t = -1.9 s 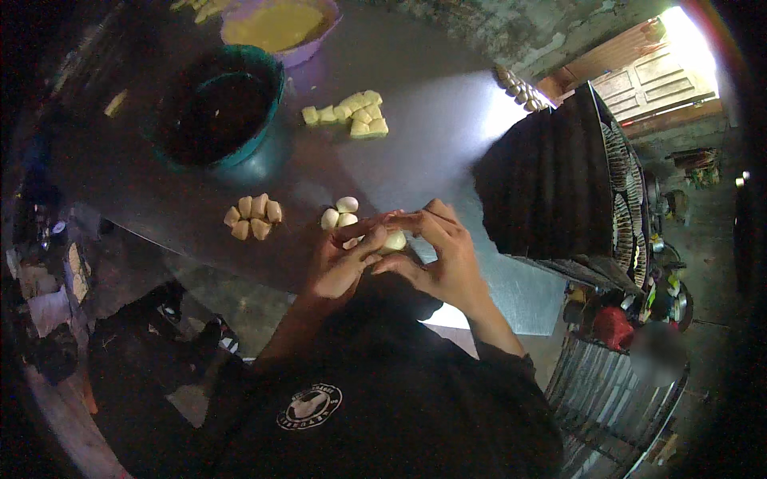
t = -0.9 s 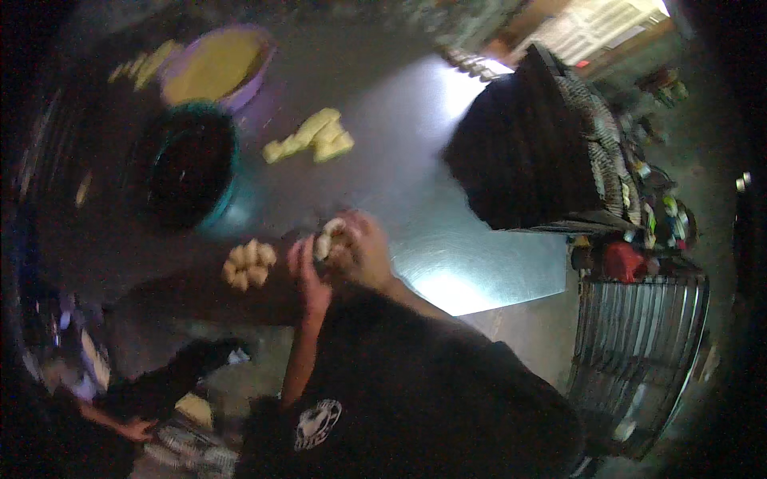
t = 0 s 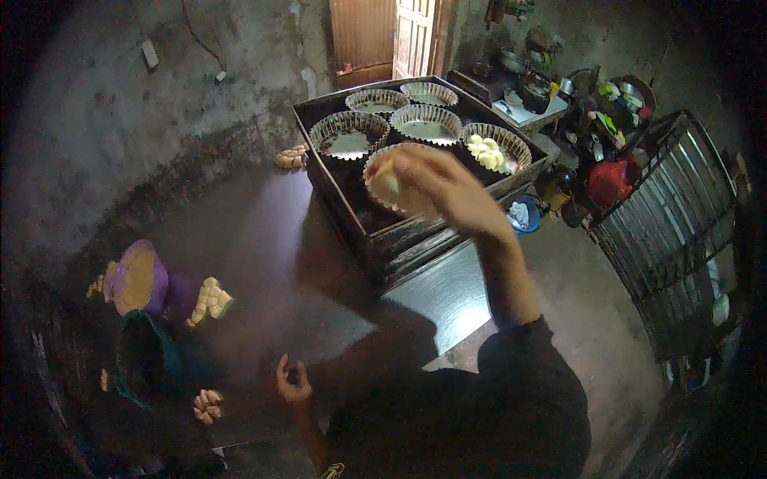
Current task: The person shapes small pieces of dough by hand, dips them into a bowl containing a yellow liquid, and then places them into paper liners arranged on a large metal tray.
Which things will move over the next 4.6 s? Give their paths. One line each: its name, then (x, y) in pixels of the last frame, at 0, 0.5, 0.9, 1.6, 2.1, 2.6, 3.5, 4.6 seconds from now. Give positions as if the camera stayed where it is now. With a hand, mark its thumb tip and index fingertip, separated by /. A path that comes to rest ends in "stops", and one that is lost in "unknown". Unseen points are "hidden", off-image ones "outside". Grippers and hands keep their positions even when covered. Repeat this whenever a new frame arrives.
cluster of pale dough balls: (387, 180) (411, 189) stops
small pale dough piece: hidden hidden hidden (278, 299) (326, 323) (217, 366) (148, 276) (290, 366)
left hand: (299, 359)/(287, 351) (288, 365)/(284, 358) (259, 376)/(256, 368) (251, 358)/(251, 350) (310, 368)/(304, 319) (219, 368)/(206, 354) (189, 370)/(189, 359) (269, 377)/(282, 374)
right hand: (401, 159)/(381, 176) (363, 164)/(354, 154) (241, 275)/(243, 268) (280, 303)/(278, 292) (328, 325)/(328, 310) (210, 358)/(203, 325) (140, 284)/(149, 277) (312, 383)/(288, 377)

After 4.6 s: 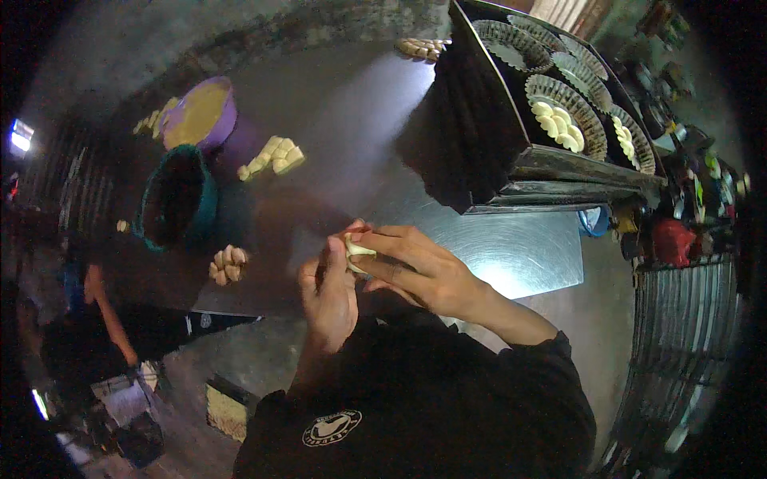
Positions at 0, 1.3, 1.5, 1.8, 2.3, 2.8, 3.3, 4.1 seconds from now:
small pale dough piece: (358, 251) (283, 245) stops
small pale dough piece: (244, 172) (244, 172) (244, 172) (249, 180) (301, 256) (236, 262) (190, 137) (212, 195)
left hand: (324, 257)/(342, 257) (270, 244)/(279, 238) (247, 262)/(255, 255) (236, 285)/(246, 278) (287, 270)/(290, 257) (246, 250)/(251, 232) (226, 211)/(223, 201) (222, 211)/(241, 194)
right hand: (381, 279)/(362, 263) (294, 246)/(295, 234) (287, 209)/(284, 201) (257, 183)/(251, 169) (301, 264)/(296, 248) (251, 251)/(249, 208) (199, 135)/(199, 133) (227, 183)/(223, 167)

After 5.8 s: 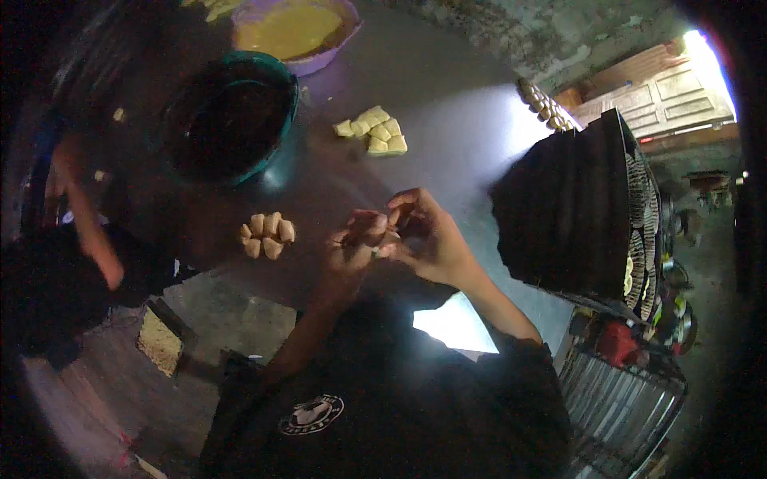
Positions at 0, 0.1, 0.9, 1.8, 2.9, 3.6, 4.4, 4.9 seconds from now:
small pale dough piece: (381, 249) (368, 239) (357, 245) stops
small pale dough piece: (395, 145) (395, 145) (384, 152) (479, 291) (306, 52) (368, 200) (513, 377) (476, 357)
left hand: (378, 228)/(389, 219) (363, 213)/(367, 204) (335, 244)/(338, 239) (483, 315)/(474, 280) (301, 190)/(312, 186) (315, 202)/(355, 180) (481, 335)/(490, 320) (448, 310)/(457, 301)
right hand: (381, 254)/(390, 206) (377, 237)/(381, 202) (385, 157)/(395, 158) (475, 298)/(483, 276) (297, 53)/(311, 46) (389, 231)/(386, 175) (503, 363)/(508, 360) (461, 363)/(475, 330)

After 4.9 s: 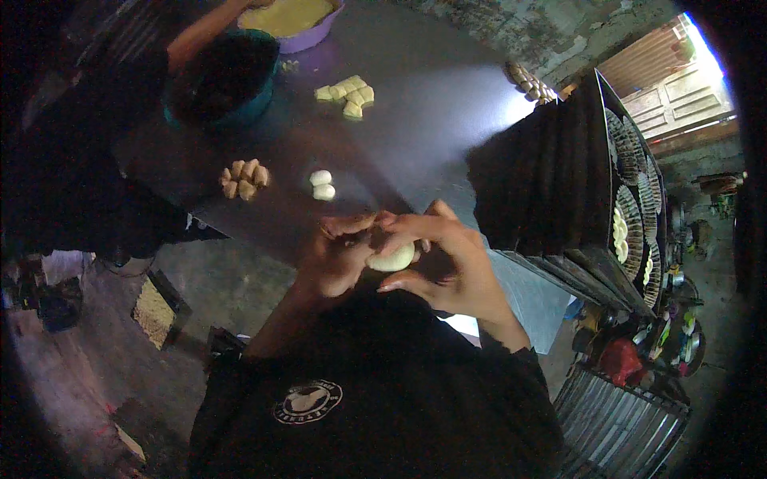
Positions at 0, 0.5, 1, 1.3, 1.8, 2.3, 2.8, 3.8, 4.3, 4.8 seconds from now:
small pale dough piece: (391, 255) (334, 208) (339, 184) stops
small pale dough piece: (352, 110) (352, 110) (352, 110) (356, 111) (372, 226) (301, 135) (245, 65) (316, 114) (447, 237) (486, 271)
left hand: (382, 224)/(399, 224) (323, 202)/(332, 202) (315, 178)/(316, 164) (301, 192)/(302, 181) (361, 224)/(361, 208) (375, 279)/(393, 192) (288, 107)/(279, 91) (283, 125)/(312, 119) (412, 213)/(434, 216) (465, 270)/(471, 244)
right hand: (388, 282)/(397, 230) (338, 228)/(349, 211) (362, 180)/(366, 169) (352, 121)/(366, 112) (386, 231)/(398, 215) (380, 202)/(392, 168) (261, 62)/(261, 49) (343, 124)/(336, 102) (472, 239)/(461, 226) (477, 287)/(487, 277)

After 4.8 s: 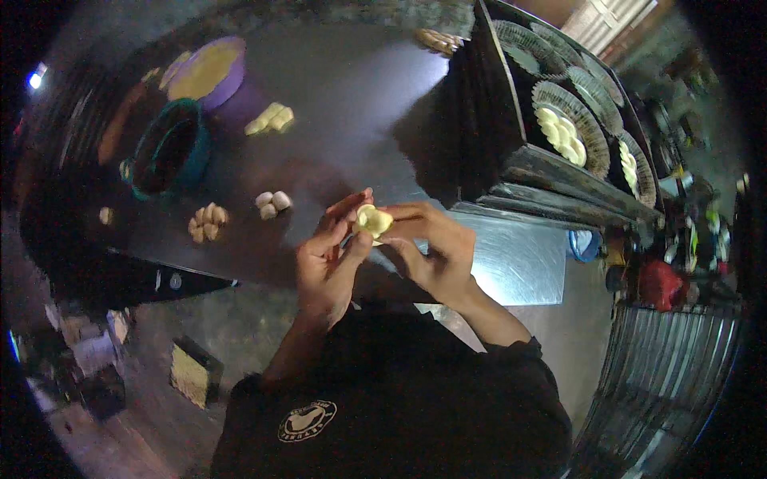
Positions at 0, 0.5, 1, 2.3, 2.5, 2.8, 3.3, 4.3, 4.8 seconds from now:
small pale dough piece: (373, 222) (274, 243) (242, 214) (253, 213) stops
small pale dough piece: (221, 216) (221, 216) (221, 216) (263, 265) (284, 240) (244, 188) (203, 126) (224, 163) (315, 197)
left hand: (362, 229)/(365, 204) (274, 226)/(279, 212) (252, 215)/(266, 218) (259, 271)/(255, 267) (268, 243)/(274, 236) (243, 257)/(236, 210) (220, 195)/(226, 193) (204, 177)/(234, 158) (296, 200)/(304, 177)
right hand: (387, 244)/(385, 228) (291, 237)/(279, 223) (243, 235)/(226, 197) (270, 271)/(269, 263) (287, 241)/(283, 223) (243, 217)/(240, 183) (208, 121)/(201, 114) (235, 150)/(230, 133) (326, 217)/(319, 198)

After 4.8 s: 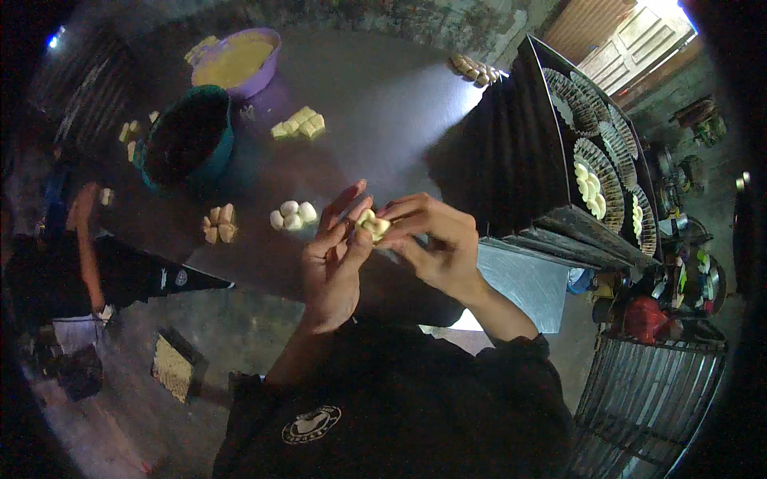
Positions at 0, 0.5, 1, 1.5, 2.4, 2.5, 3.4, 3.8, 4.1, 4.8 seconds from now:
small pale dough piece: (373, 225) (349, 270) (283, 234) (295, 251) (287, 240) stops
small pale dough piece: (226, 232) (226, 232) (226, 232) (226, 232) (324, 248) (328, 236) (228, 85) (234, 93) (240, 74) (250, 178)
left hand: (352, 226)/(359, 202) (334, 265)/(340, 253) (264, 226)/(281, 217) (257, 252)/(248, 243) (303, 260)/(305, 242) (291, 259)/(296, 229) (88, 204)/(93, 193) (173, 193)/(175, 185) (182, 76)/(181, 75) (248, 205)/(271, 188)
right hand: (385, 248)/(383, 230) (359, 268)/(358, 264) (282, 257)/(267, 218) (296, 262)/(300, 242) (329, 248)/(326, 236) (326, 244)/(324, 224) (217, 88)/(223, 80) (225, 73)/(238, 82) (213, 77)/(222, 72) (265, 167)/(262, 139)

